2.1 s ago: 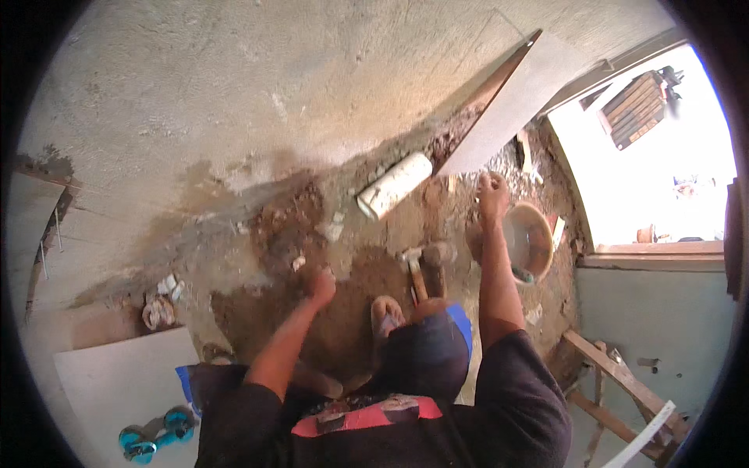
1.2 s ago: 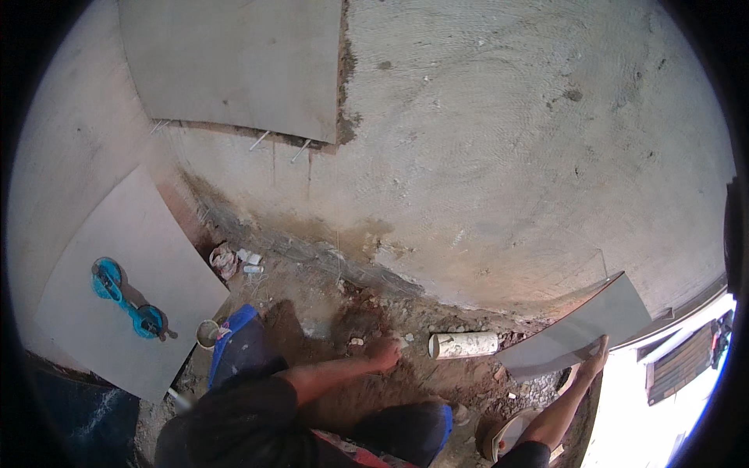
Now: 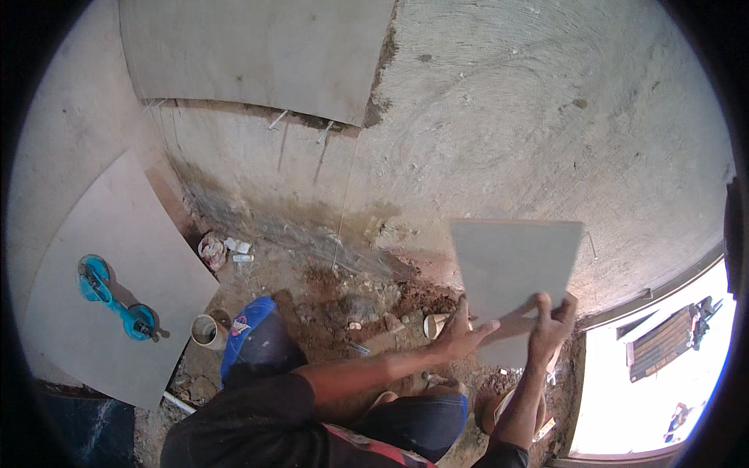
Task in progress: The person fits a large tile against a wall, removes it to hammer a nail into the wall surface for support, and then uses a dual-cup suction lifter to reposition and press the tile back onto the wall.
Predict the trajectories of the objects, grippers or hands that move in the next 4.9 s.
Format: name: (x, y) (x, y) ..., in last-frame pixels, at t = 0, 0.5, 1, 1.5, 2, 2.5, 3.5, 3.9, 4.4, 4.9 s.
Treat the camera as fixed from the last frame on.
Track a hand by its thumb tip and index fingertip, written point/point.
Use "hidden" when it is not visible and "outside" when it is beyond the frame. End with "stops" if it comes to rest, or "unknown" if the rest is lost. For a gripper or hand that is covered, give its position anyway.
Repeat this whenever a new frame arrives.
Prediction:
narrow grey tile: (513, 281) (421, 246) (428, 247) (422, 217) (433, 204) (437, 196) (441, 199) (440, 199) (456, 198) (460, 207)
left hand: (492, 320)/(471, 296) (451, 277)/(429, 271) (417, 252)/(421, 257) (416, 224)/(421, 226) (436, 215)/(439, 217) (439, 209)/(429, 218) (448, 206)/(446, 213) (450, 206)/(443, 216) (449, 204)/(444, 213) (441, 196)/(435, 205)
right hand: (542, 296)/(555, 293) (448, 258)/(463, 244) (458, 259)/(458, 229) (469, 224)/(457, 192) (482, 209)/(469, 181) (480, 197)/(469, 172) (484, 193)/(474, 175) (486, 190)/(477, 173) (492, 195)/(493, 178) (537, 249)/(535, 251)

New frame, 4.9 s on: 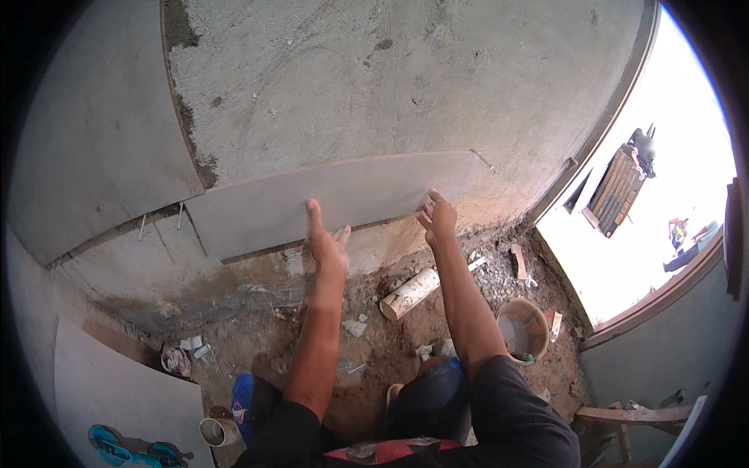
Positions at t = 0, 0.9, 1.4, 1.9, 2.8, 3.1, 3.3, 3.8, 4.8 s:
narrow grey tile: (339, 199) (330, 194) (332, 192) (327, 201) (319, 196) (322, 193) (331, 194) (347, 187) (356, 189)
steel nail: hidden hidden hidden hidden hidden (393, 299) (360, 217) (228, 187) (228, 186)
left hand: (310, 203)/(316, 211) (317, 196)/(320, 206) (316, 195)/(320, 203) (317, 195)/(314, 204) (312, 196)/(315, 210) (315, 196)/(320, 212) (327, 195)/(334, 207) (331, 207)/(340, 206) (334, 204)/(337, 200)
right hand: (431, 192)/(432, 194) (438, 182)/(441, 191) (439, 195)/(447, 195) (406, 297)/(404, 292) (364, 373)/(360, 363) (397, 306)/(395, 308) (378, 222)/(379, 225) (234, 184)/(245, 181) (236, 189)/(244, 183)

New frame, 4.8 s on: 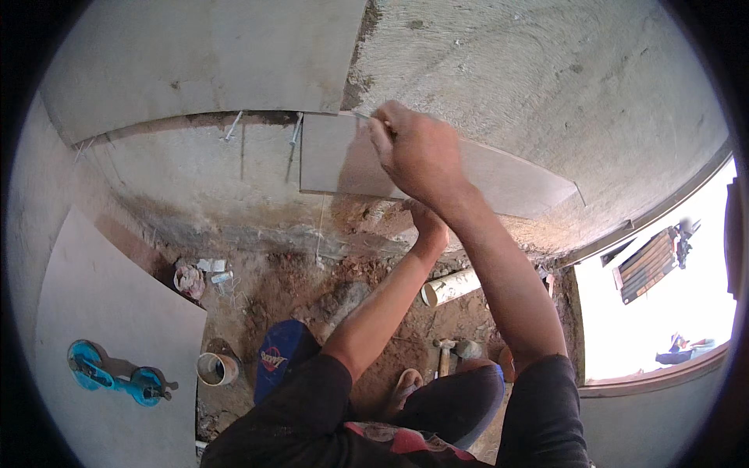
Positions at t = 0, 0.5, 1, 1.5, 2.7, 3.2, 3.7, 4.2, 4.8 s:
narrow grey tile: (470, 173) (427, 162) (432, 165) (446, 168) (489, 230) (523, 248) stops
steel nail: (364, 117) (452, 139) (477, 143) (477, 160) hidden hidden hidden (473, 307) (415, 215)
left hand: (447, 180)/(444, 176) (448, 172)/(421, 198) (444, 169)/(432, 191) (434, 170)/(426, 181) (476, 268)/(443, 258) (489, 270)/(473, 257) (489, 261)/(478, 258) (471, 308)/(465, 311) (415, 192)/(419, 196)
right hand: (376, 125)/(384, 122) (458, 146)/(463, 144) (477, 144)/(483, 145) (488, 164)/(492, 160) (534, 268)/(529, 264) (541, 271)/(536, 270) (536, 256)/(531, 257) (477, 314)/(473, 319) (443, 361)/(451, 357)

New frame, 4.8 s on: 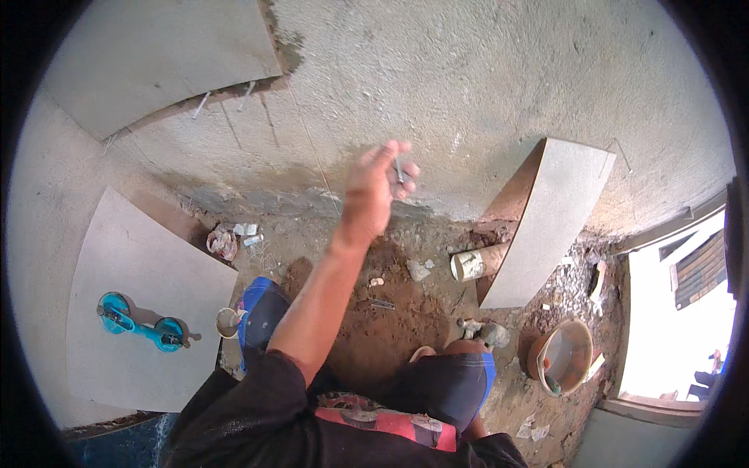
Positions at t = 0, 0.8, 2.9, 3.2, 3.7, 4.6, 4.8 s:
steel nail: (399, 171) (329, 109) (334, 98) (335, 97) (332, 90) (335, 95) (335, 97)
wooden-handled hammer: (468, 329) (466, 320) (359, 207) (350, 210) (349, 156) (360, 160) (353, 234)
left hand: (393, 144)/(407, 150) (319, 84)/(341, 86) (325, 76)/(340, 75) stops
right hand: (463, 343)/(473, 341) (464, 339)/(473, 336) (354, 228)/(364, 179) (347, 221)/(358, 177) (361, 193)/(374, 159) (359, 195)/(378, 157) (356, 210)/(371, 173)

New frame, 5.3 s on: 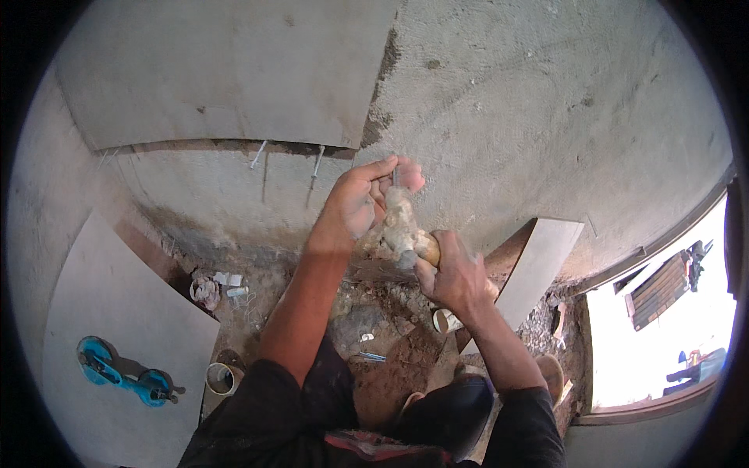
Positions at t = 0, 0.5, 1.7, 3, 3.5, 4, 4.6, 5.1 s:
wooden-handled hammer: (407, 234) (412, 283) (401, 288) (414, 271) (393, 343) (406, 236) (388, 339) (399, 236)
right hand: (414, 260)/(434, 238) (404, 282)/(422, 256) (401, 293)/(419, 260) (405, 287)/(423, 266) (402, 297)/(415, 270) (404, 260)/(428, 240) (397, 299)/(414, 271) (403, 256)/(427, 239)

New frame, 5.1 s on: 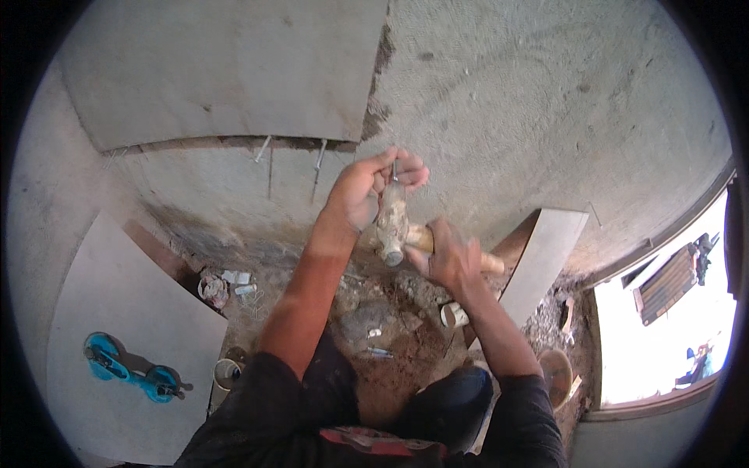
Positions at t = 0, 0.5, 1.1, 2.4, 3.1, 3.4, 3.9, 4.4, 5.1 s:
wooden-handled hammer: (400, 230) (410, 265) (402, 231) (456, 258) (398, 288) (391, 296) (405, 229) (409, 245) (456, 284)
right hand: (404, 250)/(428, 233) (398, 285)/(422, 258) (401, 256)/(427, 241) (452, 280)/(460, 280) (394, 300)/(412, 257) (389, 305)/(402, 268) (398, 256)/(424, 231) (402, 272)/(427, 242) (451, 304)/(463, 293)

